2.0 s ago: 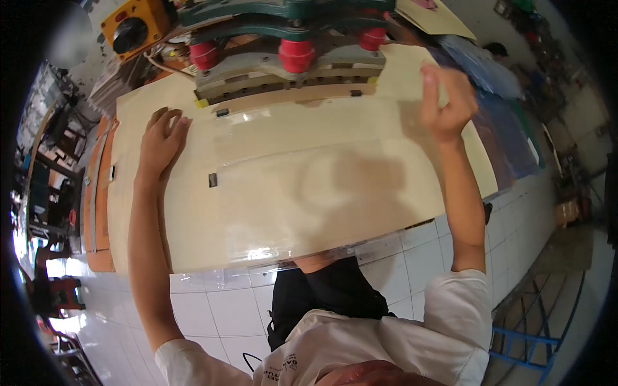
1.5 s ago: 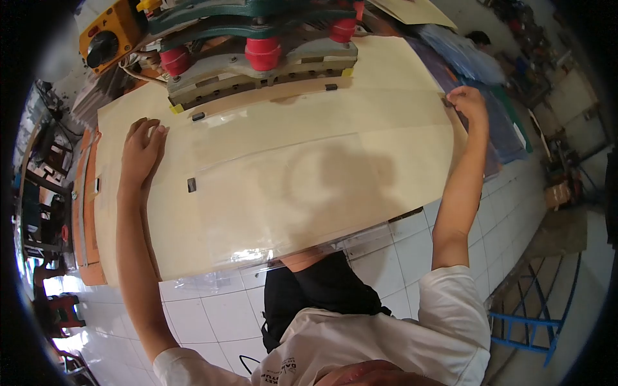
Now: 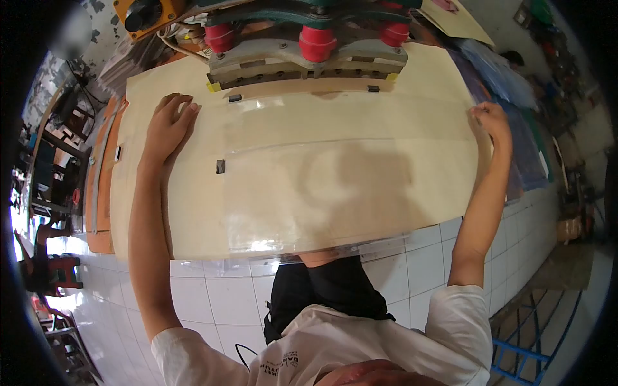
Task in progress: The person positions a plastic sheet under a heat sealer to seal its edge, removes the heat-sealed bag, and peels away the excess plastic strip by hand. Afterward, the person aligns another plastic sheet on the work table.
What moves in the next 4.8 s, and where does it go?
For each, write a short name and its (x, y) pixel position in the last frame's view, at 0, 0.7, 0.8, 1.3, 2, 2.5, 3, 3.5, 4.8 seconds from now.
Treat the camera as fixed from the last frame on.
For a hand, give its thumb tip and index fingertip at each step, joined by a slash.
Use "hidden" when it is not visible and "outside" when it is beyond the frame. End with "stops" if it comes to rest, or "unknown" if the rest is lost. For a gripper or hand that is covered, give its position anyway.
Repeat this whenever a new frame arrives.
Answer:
clear plastic sheet bag: (328, 169) (322, 169) (321, 169) (317, 170) (317, 170) (317, 168) (314, 170) (304, 171) (271, 236)
left hand: (192, 105)/(188, 99) (188, 106)/(184, 101) (188, 106)/(186, 100) (190, 107)/(186, 101) (190, 107)/(186, 101) (190, 108)/(185, 101) (190, 108)/(185, 101) (190, 107)/(186, 100) (202, 122)/(199, 108)
right hand: (473, 110)/(476, 114) (487, 85)/(483, 87) (491, 85)/(488, 86) (513, 97)/(505, 93) (520, 129)/(515, 127) (519, 143)/(517, 140) (527, 150)/(527, 145) (537, 156)/(539, 153) (566, 293)/(561, 291)

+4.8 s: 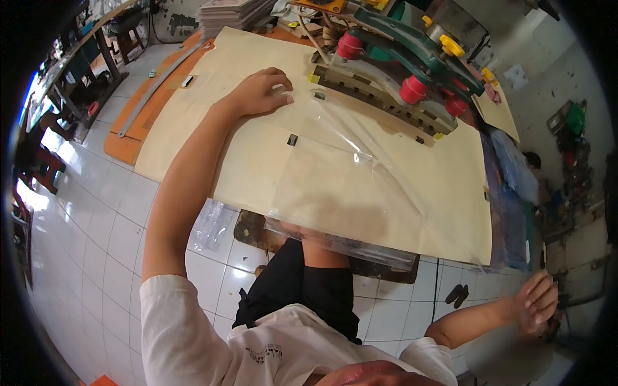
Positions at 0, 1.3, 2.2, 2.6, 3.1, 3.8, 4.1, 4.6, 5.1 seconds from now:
clear plastic sheet bag: (357, 193) (362, 198) (393, 152) (419, 131) (424, 148) (428, 145) (428, 147) (422, 149) (418, 156)
left hand: (288, 99)/(287, 87) (313, 114)/(306, 113) (406, 33)/(392, 17) (390, 50)/(412, 22) (430, 110)/(427, 85) (430, 98)/(419, 80) (437, 104)/(424, 84) (436, 107)/(423, 90) (438, 107)/(433, 102)
right hand: (534, 321)/(529, 323) (485, 190)/(498, 174) (443, 93)/(436, 99) (452, 105)/(449, 111) (454, 107)/(447, 107) (454, 99)/(449, 96) (452, 94)/(452, 89) (458, 91)/(457, 88) (458, 110)/(462, 104)

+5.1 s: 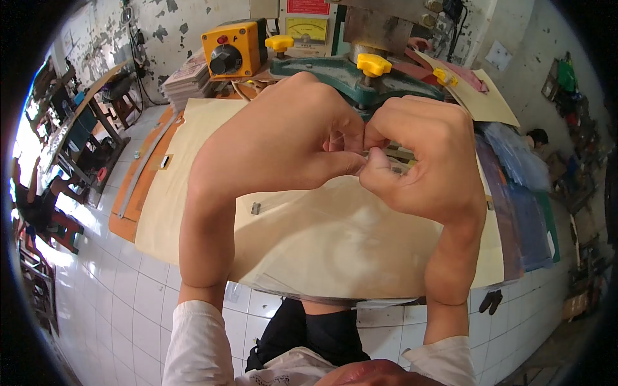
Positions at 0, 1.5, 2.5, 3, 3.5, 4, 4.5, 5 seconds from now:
clear plastic sheet bag: (336, 227) (337, 227) (332, 217) (337, 204) (338, 205) (339, 213) (337, 218) (340, 211)
left hand: (352, 159)/(350, 152) (363, 159)/(342, 144) (342, 133)/(318, 126) (313, 91)/(283, 98) (293, 92)/(284, 86) (312, 113)/(301, 108) (332, 127)/(318, 122) (315, 111)/(303, 106)
right hand: (384, 151)/(386, 142) (390, 140)/(380, 126) (395, 141)/(397, 142) (425, 134)/(420, 143) (420, 135)/(417, 136) (389, 142)/(384, 136) (395, 141)/(395, 140) (425, 138)/(424, 137)

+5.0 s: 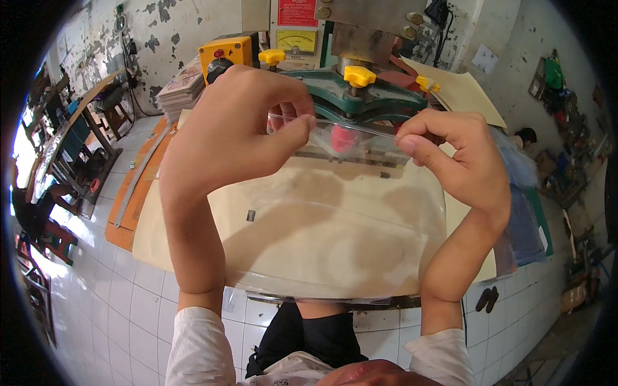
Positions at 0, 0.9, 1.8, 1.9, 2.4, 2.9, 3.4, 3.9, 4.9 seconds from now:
left hand: (305, 121)/(294, 117) (328, 139)/(313, 134) (362, 157)/(346, 149) (359, 158)/(344, 148) (357, 150)/(346, 144) (349, 140)/(352, 135) (345, 131)/(340, 130) (350, 132)/(341, 132) (348, 125)/(344, 121)
right hand: (405, 142)/(404, 140) (401, 149)/(399, 142) (381, 152)/(381, 145) (380, 150)/(378, 144) (416, 170)/(377, 117) (411, 167)/(369, 106) (391, 169)/(366, 110) (385, 155)/(370, 107) (366, 158)/(351, 99)

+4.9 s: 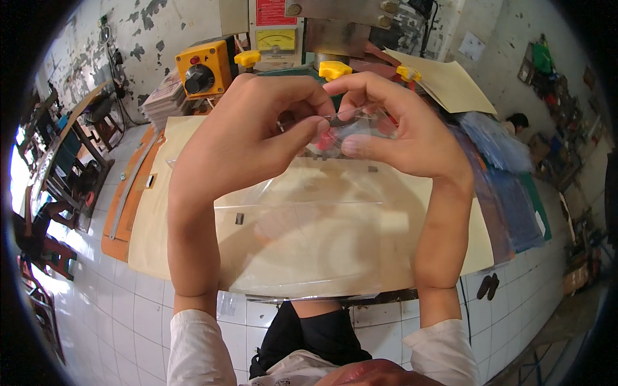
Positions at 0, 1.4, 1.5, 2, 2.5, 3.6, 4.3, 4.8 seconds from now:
clear plastic sheet bag: (311, 207) (301, 209) (300, 207) (302, 216) (305, 219) (318, 200) (330, 188) (329, 183)
left hand: (321, 121)/(318, 118) (319, 127)/(318, 118) (322, 133)/(320, 123) (323, 144)/(320, 134) (325, 150)/(323, 140) (300, 117)/(287, 125) (241, 100)/(239, 106) (222, 97)/(223, 98)
right hand: (344, 153)/(325, 94) (340, 141)/(339, 118) (341, 130)/(343, 116) (415, 138)/(384, 110) (364, 164)/(364, 147) (457, 107)/(446, 108) (505, 104)/(497, 110) (509, 98)/(505, 109)

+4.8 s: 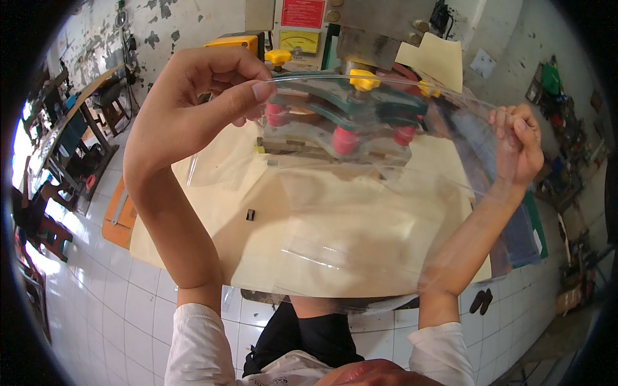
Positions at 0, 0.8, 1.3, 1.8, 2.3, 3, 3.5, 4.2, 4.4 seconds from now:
clear plastic sheet bag: (357, 185) (353, 174) (349, 170) (330, 186) (328, 281) (315, 289) (326, 240) (329, 238) (331, 244)
left hand: (267, 91)/(264, 92) (249, 69)/(252, 73) (234, 52)/(238, 62) (197, 49)/(205, 54) (135, 184)/(123, 182) (159, 230)/(133, 195) (199, 177)/(195, 171) (301, 255)/(298, 215) (297, 260)/(294, 222)
right hand: (520, 121)/(515, 131) (516, 115)/(510, 123) (503, 115)/(492, 115) (473, 136)/(472, 129) (472, 252)/(484, 238) (506, 219)/(514, 226) (433, 201)/(442, 201) (434, 200)/(445, 197) (455, 213)/(465, 208)

